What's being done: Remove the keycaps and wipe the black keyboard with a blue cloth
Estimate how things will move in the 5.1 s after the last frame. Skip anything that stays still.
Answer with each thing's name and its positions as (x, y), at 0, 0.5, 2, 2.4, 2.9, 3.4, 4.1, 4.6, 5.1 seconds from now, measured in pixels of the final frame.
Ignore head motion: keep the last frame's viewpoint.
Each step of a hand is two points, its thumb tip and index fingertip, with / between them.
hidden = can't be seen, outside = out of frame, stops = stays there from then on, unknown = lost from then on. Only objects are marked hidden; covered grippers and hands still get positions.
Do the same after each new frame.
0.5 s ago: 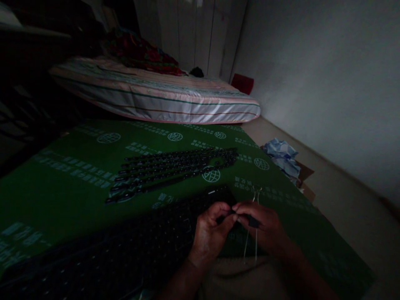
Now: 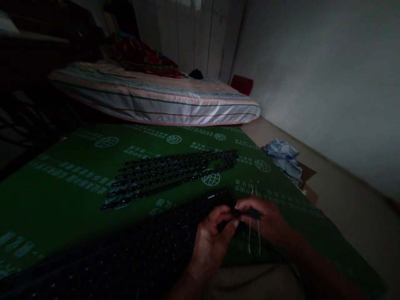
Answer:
black keycap puller with wire loops: (253, 213) (247, 168) (244, 165) (257, 164) (280, 193) (255, 210) (249, 211) (252, 212) (253, 212)
black keycap: (235, 213) (240, 165) (236, 162) (237, 162) hidden hidden hidden hidden hidden
left hand: (234, 222)/(232, 213) (231, 226)/(234, 215) (231, 231)/(237, 224) (230, 226)/(236, 219) (227, 218)/(229, 208) (226, 217)/(228, 205) (232, 224)/(235, 206) (241, 229)/(240, 211) (241, 230)/(240, 212)
right hand: (240, 216)/(236, 212) (241, 172)/(239, 167) (239, 167)/(237, 161) (249, 160)/(247, 157) (263, 194)/(265, 196) (240, 212)/(250, 223) (238, 211)/(242, 218) (241, 208)/(242, 211) (242, 206)/(250, 221)

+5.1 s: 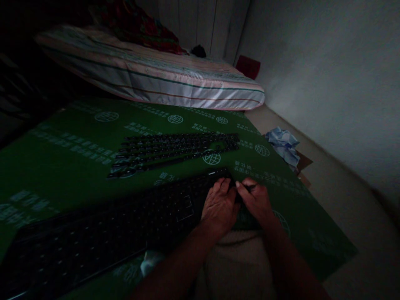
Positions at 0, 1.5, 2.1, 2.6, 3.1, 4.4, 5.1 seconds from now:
black keycap puller with wire loops: (249, 187) (252, 187) (247, 192) (252, 189) (253, 192) (261, 191) (257, 192)
right hand: (239, 183)/(245, 195) (241, 182)/(246, 196) (236, 190)/(240, 199) (239, 184)/(246, 199) (241, 184)/(250, 199) (245, 191)/(247, 192) (241, 190)/(250, 204)

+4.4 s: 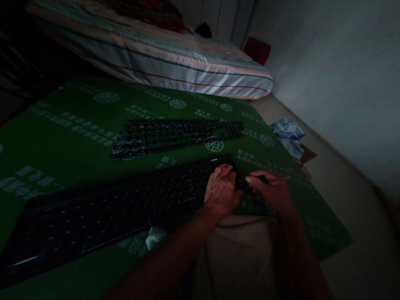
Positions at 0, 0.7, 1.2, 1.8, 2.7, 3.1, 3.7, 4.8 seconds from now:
black keycap puller with wire loops: (262, 178) (258, 180) (246, 179) (250, 177) (261, 173) (262, 175) (271, 178) (271, 173)
black keycap: hidden hidden hidden hidden (241, 179) (238, 178) (238, 178) (231, 171)
left hand: (239, 191)/(236, 178) (240, 190)/(236, 176) (238, 187)/(238, 176) (239, 187)/(238, 177) (242, 186)/(240, 178) (238, 185)/(242, 174) (237, 184)/(240, 176) (231, 177)/(232, 165)
right hand: (246, 178)/(248, 179) (242, 176)/(249, 191) (238, 173)/(246, 185) (239, 173)/(240, 170) (247, 171)/(246, 168) (245, 170)/(244, 169) (256, 167)/(255, 174) (276, 175)/(270, 171)

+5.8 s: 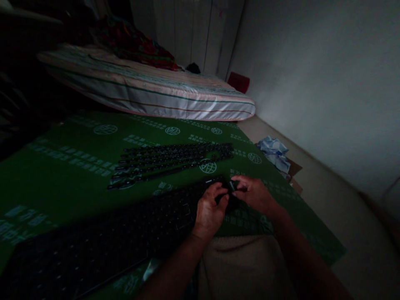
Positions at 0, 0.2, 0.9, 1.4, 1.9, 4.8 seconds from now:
black keycap: (234, 185) (243, 168) (235, 156) (234, 155) (234, 155) hidden
blue cloth: (151, 270) (151, 270) hidden hidden hidden outside
left hand: (226, 196)/(223, 185) (225, 197)/(225, 188) (223, 201)/(227, 195) (223, 203)/(229, 197) (223, 203)/(229, 197) outside
right hand: (235, 193)/(229, 181) (242, 175)/(238, 167) (235, 160)/(232, 154) (232, 160)/(231, 153) (233, 160)/(231, 153) outside

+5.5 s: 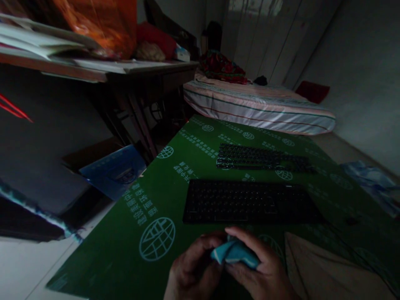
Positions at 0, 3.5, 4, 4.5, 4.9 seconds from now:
blue cloth: (234, 253) outside (218, 187) (208, 188) (204, 193)
left hand: (223, 262)/(224, 247) (196, 180)/(195, 179) (196, 176)/(196, 175) stops
right hand: (227, 266)/(224, 235) (218, 294)/(206, 289) (216, 190)/(212, 185) (206, 189)/(202, 185) (202, 194)/(196, 191)

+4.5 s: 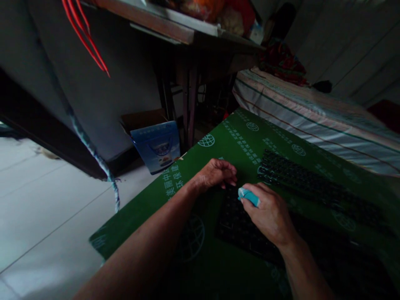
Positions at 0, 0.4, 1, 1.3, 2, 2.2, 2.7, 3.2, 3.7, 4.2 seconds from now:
blue cloth: (248, 196) (243, 200) (246, 196) (230, 206) (230, 205) (243, 200) (235, 205) (233, 203) (253, 192) (245, 204)
left hand: (236, 174)/(237, 174) (236, 176)/(237, 177) (235, 176)/(237, 176) (235, 176)/(237, 175) (236, 175)/(237, 172) (236, 175)/(237, 172) (237, 175)/(236, 172) (236, 176)/(237, 172) (237, 176)/(237, 172) (238, 182)/(239, 176)
right hand: (246, 197)/(241, 188) (241, 200)/(234, 194) (242, 198)/(234, 192) (234, 206)/(223, 201) (233, 206)/(223, 204) (240, 202)/(233, 197) (233, 207)/(222, 201) (233, 205)/(225, 199) (247, 195)/(243, 186) (247, 206)/(233, 198)

